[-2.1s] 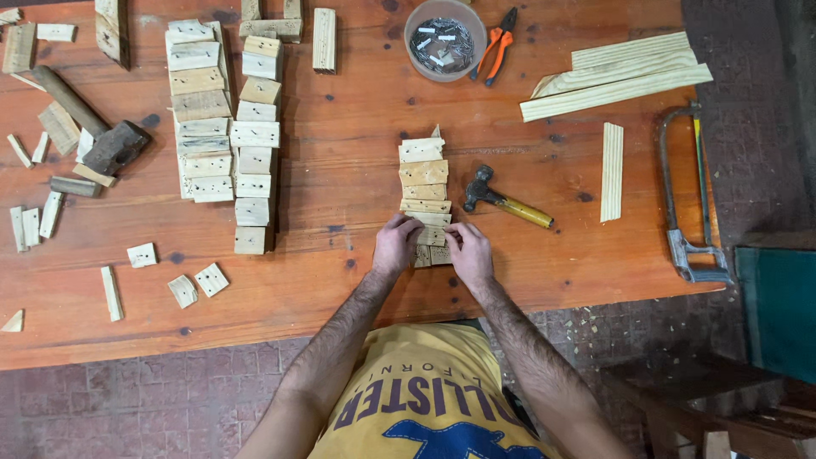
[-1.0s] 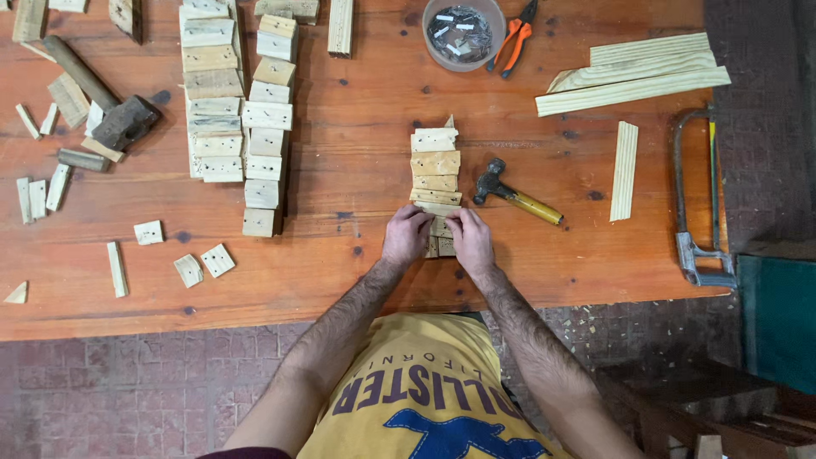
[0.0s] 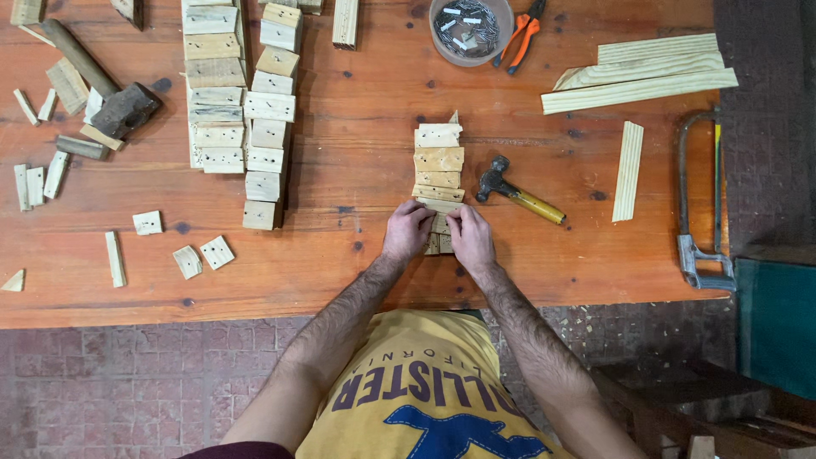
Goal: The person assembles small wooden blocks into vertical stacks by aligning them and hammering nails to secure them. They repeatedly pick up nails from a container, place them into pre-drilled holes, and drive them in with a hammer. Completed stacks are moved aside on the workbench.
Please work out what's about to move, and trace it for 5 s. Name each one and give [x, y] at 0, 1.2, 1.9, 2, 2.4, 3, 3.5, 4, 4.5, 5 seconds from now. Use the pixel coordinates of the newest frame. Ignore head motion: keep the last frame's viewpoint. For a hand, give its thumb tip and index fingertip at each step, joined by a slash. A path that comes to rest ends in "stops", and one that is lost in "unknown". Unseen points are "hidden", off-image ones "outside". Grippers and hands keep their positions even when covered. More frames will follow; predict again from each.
ball-peen hammer with yellow handle: [515, 193] [515, 193] [515, 193] [515, 193] [515, 193] [515, 193] [515, 193] [515, 193] [513, 194] [490, 217]
left hand: [431, 217]/[433, 214] [431, 217]/[434, 214] [431, 219]/[434, 216] [431, 219]/[433, 215] [431, 219]/[433, 215] [431, 218]/[433, 214] [435, 219]/[435, 215] [433, 226]/[428, 215] [432, 235]/[423, 214] [437, 235]/[423, 210]
right hand: [447, 218]/[452, 216] [441, 219]/[446, 216] [449, 218]/[452, 220] [447, 218]/[451, 221] [442, 222]/[450, 226] [441, 221]/[449, 224] [437, 227]/[449, 216] [510, 221]/[516, 202] [505, 202]/[518, 188] [477, 221]/[492, 212]

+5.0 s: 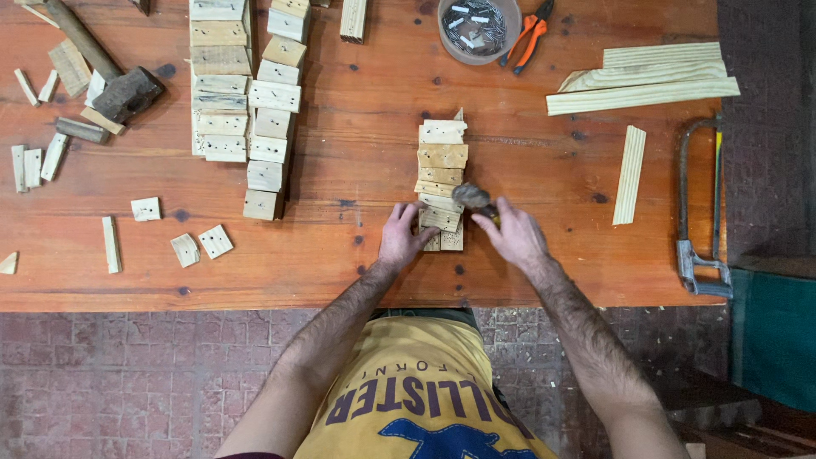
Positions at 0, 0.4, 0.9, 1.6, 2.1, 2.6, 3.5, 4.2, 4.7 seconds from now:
ball-peen hammer with yellow handle: [492, 214] [470, 215] [458, 224] [460, 223] [460, 220] [483, 220] [470, 228] [471, 225] [476, 221]
right hand: [479, 217]/[494, 209] [459, 221]/[474, 215] [449, 233]/[466, 223] [450, 233]/[467, 224] [451, 228]/[468, 219] [472, 227]/[489, 220] [463, 238]/[478, 225] [463, 233]/[481, 223] [468, 230]/[487, 217]

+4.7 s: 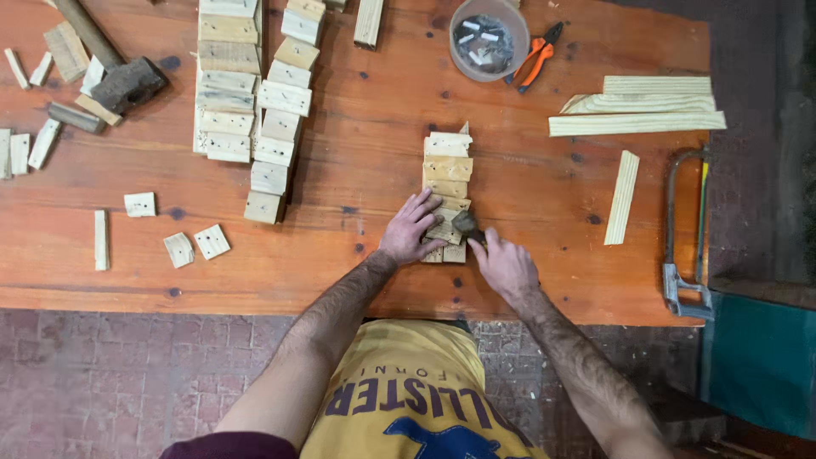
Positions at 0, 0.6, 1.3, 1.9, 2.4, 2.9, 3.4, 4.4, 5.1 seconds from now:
ball-peen hammer with yellow handle: [479, 237] [466, 239] [515, 227] [514, 217] [511, 217] [516, 212] stops
left hand: [449, 244]/[443, 220] [445, 248]/[439, 207] [446, 248]/[441, 222] [443, 246]/[440, 226] [439, 237]/[430, 215] [381, 227]/[378, 220] [295, 258]/[291, 254] [234, 269]/[231, 266] [69, 211]/[50, 193]
right hand: [471, 246]/[489, 233] [455, 245]/[469, 236] [501, 231]/[518, 221] [502, 224]/[516, 211] [499, 227]/[515, 206] [419, 220]/[415, 216] [311, 262]/[305, 256] [257, 269]/[251, 259] [107, 214]/[99, 199]

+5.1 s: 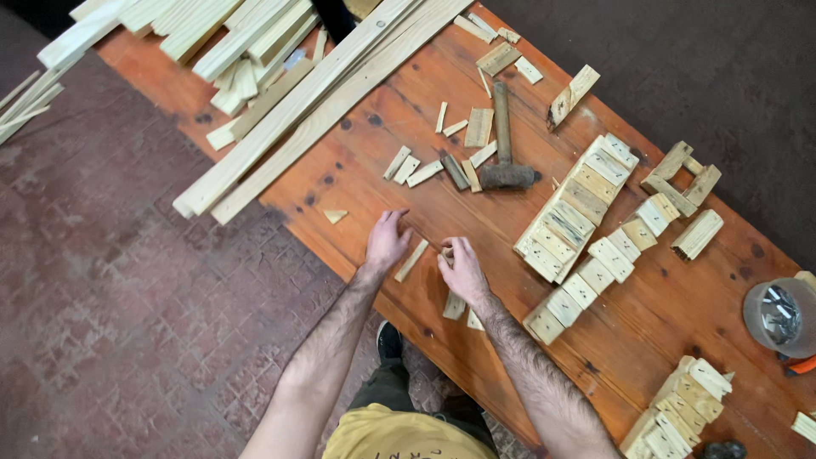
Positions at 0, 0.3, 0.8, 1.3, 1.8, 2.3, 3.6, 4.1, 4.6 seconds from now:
narrow wooden slat with drilled holes: [425, 173] [425, 173] [428, 175] [440, 199] [540, 268] [662, 410] [651, 458] [654, 458] outside
left hand: [410, 231]/[408, 211] [419, 207]/[413, 178] [422, 203]/[414, 189] [423, 212]/[424, 198] [516, 268]/[531, 255] [641, 400]/[657, 392] [623, 443]/[636, 430] [623, 443]/[637, 426] [629, 446]/[642, 433]
right hand: [441, 257]/[444, 243] [435, 234]/[440, 218] [436, 232]/[442, 215] [449, 240]/[462, 214] [551, 285]/[568, 272] [668, 428]/[688, 422] outside outside outside

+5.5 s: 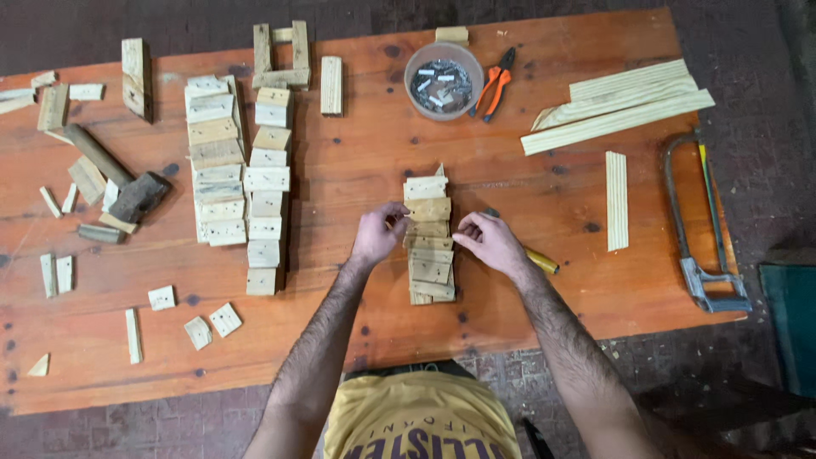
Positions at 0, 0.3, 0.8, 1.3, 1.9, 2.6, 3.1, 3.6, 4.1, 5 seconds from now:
left hand: [406, 221]/[406, 213] [413, 171]/[414, 162] [442, 103]/[446, 101] [446, 97]/[453, 98] [448, 95]/[454, 97] [451, 99]/[454, 99] [449, 94]/[452, 91] [458, 88]/[456, 85] [421, 212]/[422, 209] [411, 285]/[413, 278]
right hand: [457, 240]/[461, 230] [458, 190]/[460, 182] [469, 103]/[469, 99] [466, 97]/[464, 93] [465, 101]/[467, 93] [469, 101]/[467, 96] [462, 107]/[469, 87] [461, 92]/[465, 84] [448, 204]/[449, 197] [448, 296]/[446, 294]

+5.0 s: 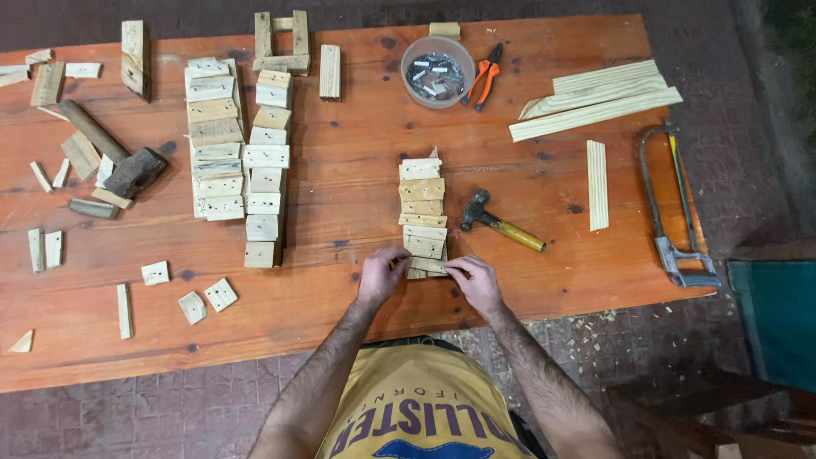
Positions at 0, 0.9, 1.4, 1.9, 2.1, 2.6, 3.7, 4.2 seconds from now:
ball-peen hammer with yellow handle: [497, 224] [497, 224] [497, 224] [497, 224] [497, 224] [497, 224] [462, 259] [448, 272]
right hand: [445, 268]/[444, 267] [442, 271]/[442, 272] [448, 273]/[443, 271] [445, 272]/[441, 270] [446, 274]/[443, 273] [486, 250]/[487, 235] [458, 266]/[467, 258] [441, 278]/[454, 270]

